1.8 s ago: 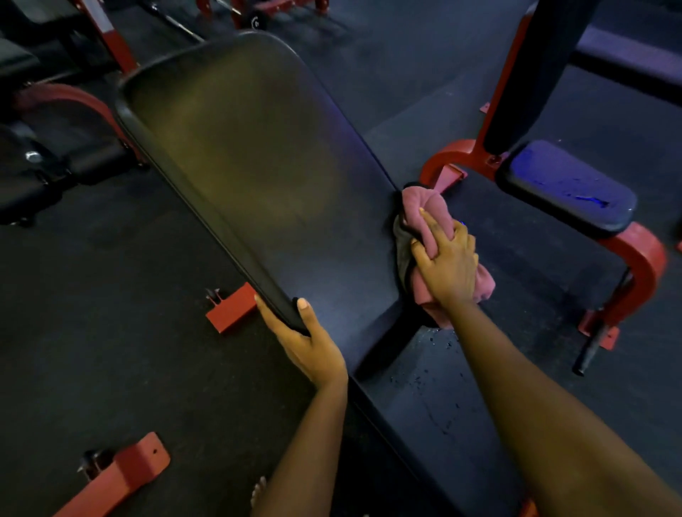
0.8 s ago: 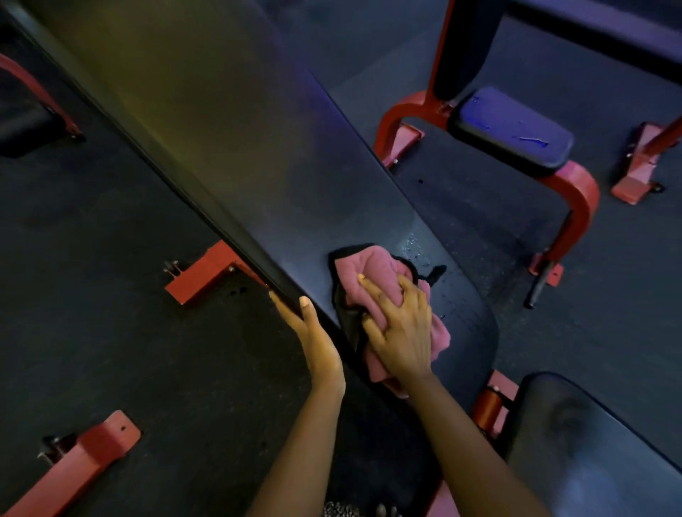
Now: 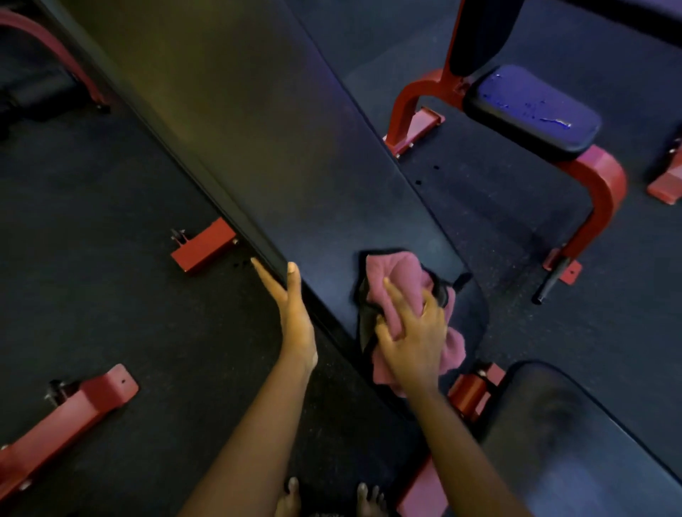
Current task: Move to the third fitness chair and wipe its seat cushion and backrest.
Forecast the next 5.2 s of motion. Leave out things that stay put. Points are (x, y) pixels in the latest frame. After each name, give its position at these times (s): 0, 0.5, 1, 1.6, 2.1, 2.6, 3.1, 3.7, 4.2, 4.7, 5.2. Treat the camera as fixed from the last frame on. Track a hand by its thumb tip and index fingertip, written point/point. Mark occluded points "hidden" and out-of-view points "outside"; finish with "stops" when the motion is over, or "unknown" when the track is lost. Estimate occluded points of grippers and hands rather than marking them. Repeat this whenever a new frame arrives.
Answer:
pink and grey cleaning cloth: (405, 311) (430, 346) (484, 327) (488, 366) (476, 360) (441, 406) (414, 423) (389, 366) (302, 253) (236, 180) (98, 13)
left hand: (298, 260)/(258, 252) (360, 323)/(310, 313) (358, 326)/(311, 317) (424, 369)/(413, 320) (429, 357)/(435, 315) (432, 356)/(433, 314) (348, 377)/(326, 343) (275, 323)/(307, 312) (222, 312)/(251, 295) (196, 235)/(228, 244) (108, 115)/(135, 126)
right hand: (383, 317)/(391, 283) (423, 346)/(428, 309) (488, 317)/(495, 302) (497, 350)/(514, 340) (478, 344)/(505, 334) (442, 392)/(479, 383) (376, 431)/(410, 398) (363, 396)/(348, 364) (304, 292)/(272, 277) (243, 222)/(213, 221) (99, 53)/(79, 64)

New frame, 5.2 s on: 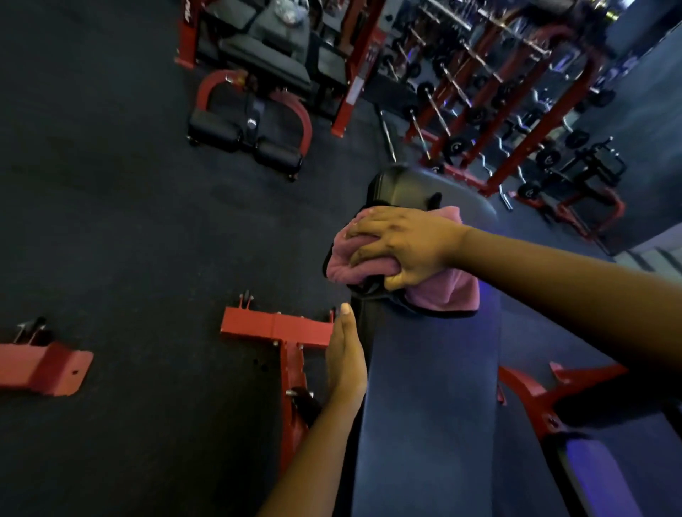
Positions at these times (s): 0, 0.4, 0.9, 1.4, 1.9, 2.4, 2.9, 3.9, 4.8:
pink and grey cleaning cloth: (403, 261) (412, 228) (446, 192) (499, 237) (497, 342) outside outside outside outside
left hand: (344, 307)/(342, 306) (357, 238)/(355, 259) (389, 203)/(367, 196) (460, 310)/(467, 280) (457, 349)/(468, 320) (477, 514)/(476, 477) outside outside outside
right hand: (382, 280)/(357, 260) (388, 247)/(362, 234) (432, 163)/(415, 149) (496, 205)/(498, 186) (502, 320)/(512, 302) (497, 501)/(504, 471) outside outside outside

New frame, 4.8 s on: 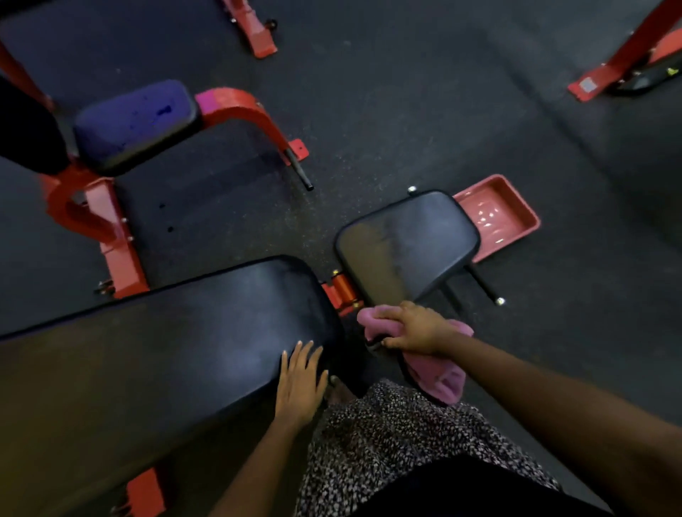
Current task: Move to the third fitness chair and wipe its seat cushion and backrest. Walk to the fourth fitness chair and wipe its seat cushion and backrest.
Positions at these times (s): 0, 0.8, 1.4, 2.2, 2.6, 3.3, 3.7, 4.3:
pink and grey cleaning cloth: (421, 354) outside outside outside outside outside (273, 8) (138, 59)
left hand: (325, 374)/(318, 363) (659, 309)/(639, 296) (661, 164)/(642, 162) (617, 101)/(602, 108) (529, 32)/(517, 45) (378, 29)/(369, 42) (294, 85)/(288, 101) (107, 119)/(111, 144)
right hand: (383, 341)/(374, 308) outside outside outside outside outside (266, 11)/(240, 39) (118, 73)/(93, 72)

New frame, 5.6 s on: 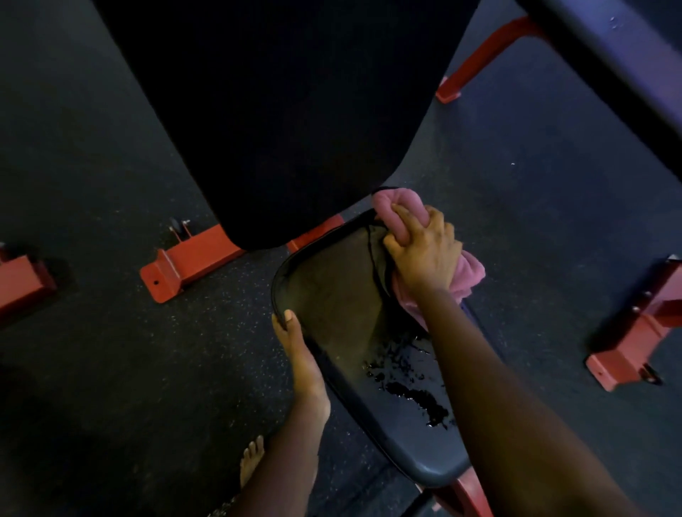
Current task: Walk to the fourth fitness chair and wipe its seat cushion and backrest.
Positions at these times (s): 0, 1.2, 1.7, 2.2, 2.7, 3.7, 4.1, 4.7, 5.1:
pink and grey cleaning cloth: (421, 256) (473, 344) (475, 388) (499, 478) (497, 438) (397, 477) (371, 430) (316, 304) (372, 274)
left hand: (291, 311)/(280, 308) (363, 302)/(372, 270) (378, 318)/(388, 285) (447, 407)/(457, 371) (435, 402)/(454, 370) (292, 391)/(286, 371) (264, 325)/(298, 326) (231, 329)/(268, 323) (277, 298)/(287, 306)
right hand: (392, 231)/(403, 204) (453, 309)/(472, 291) (451, 369)/(469, 347) (499, 467)/(532, 442) (502, 405)/(539, 395) (367, 485)/(352, 451) (334, 437)/(308, 411) (290, 322)/(259, 297) (343, 273)/(312, 238)

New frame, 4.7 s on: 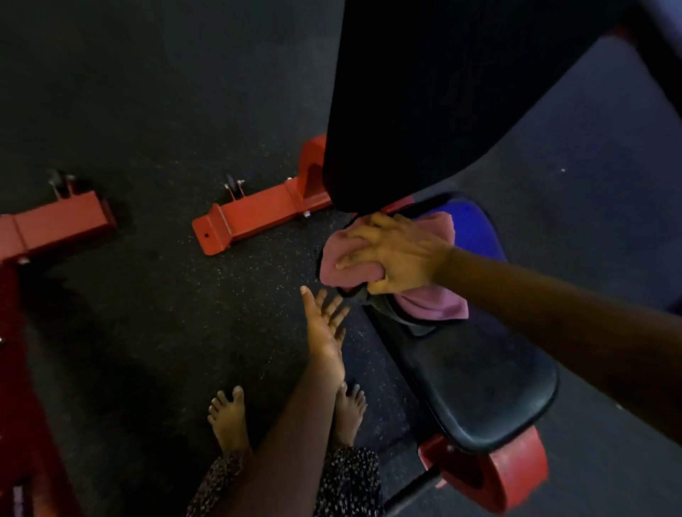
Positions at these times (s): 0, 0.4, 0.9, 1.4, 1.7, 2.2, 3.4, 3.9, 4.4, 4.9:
pink and grey cleaning cloth: (392, 272) (444, 252) (480, 239) (507, 267) (545, 330) (545, 394) hidden outside outside outside
left hand: (310, 283)/(334, 285) (361, 260)/(351, 272) (446, 277)/(421, 245) (477, 300)/(465, 263) stops
right hand: (365, 285)/(338, 258) (417, 247)/(392, 210) (454, 219)/(436, 188) (508, 239)/(502, 220) (540, 303)/(534, 278) (552, 375)/(579, 363) unknown

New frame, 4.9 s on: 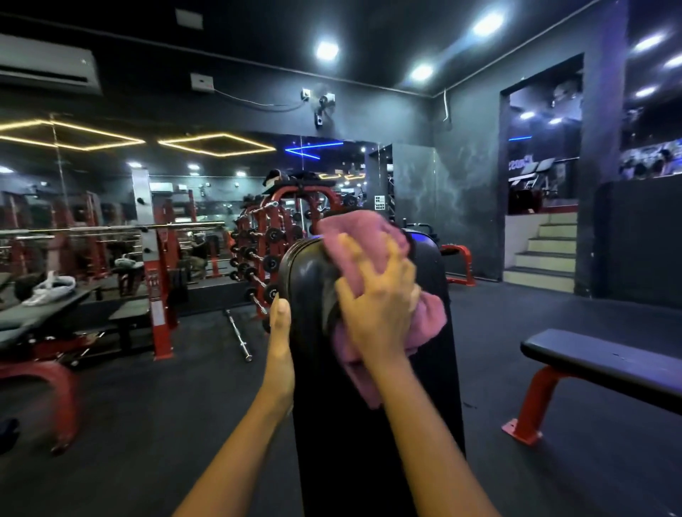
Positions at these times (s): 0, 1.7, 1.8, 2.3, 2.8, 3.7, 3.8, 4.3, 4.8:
pink and grey cleaning cloth: (378, 298) (433, 398) (409, 434) outside (454, 507) outside outside outside (329, 361)
left hand: (291, 297)/(304, 288) (318, 381)/(289, 347) (320, 385)/(291, 349) (326, 478)/(302, 443) (341, 502)/(301, 450) (327, 499)/(302, 450) (320, 493)/(304, 448) (250, 500)/(270, 476) (263, 385)/(280, 368)
right hand: (343, 272)/(354, 234) (420, 386)/(435, 374) (390, 397)/(394, 381) outside/(347, 492) (469, 476)/(483, 439) outside outside outside (293, 389)/(275, 371)

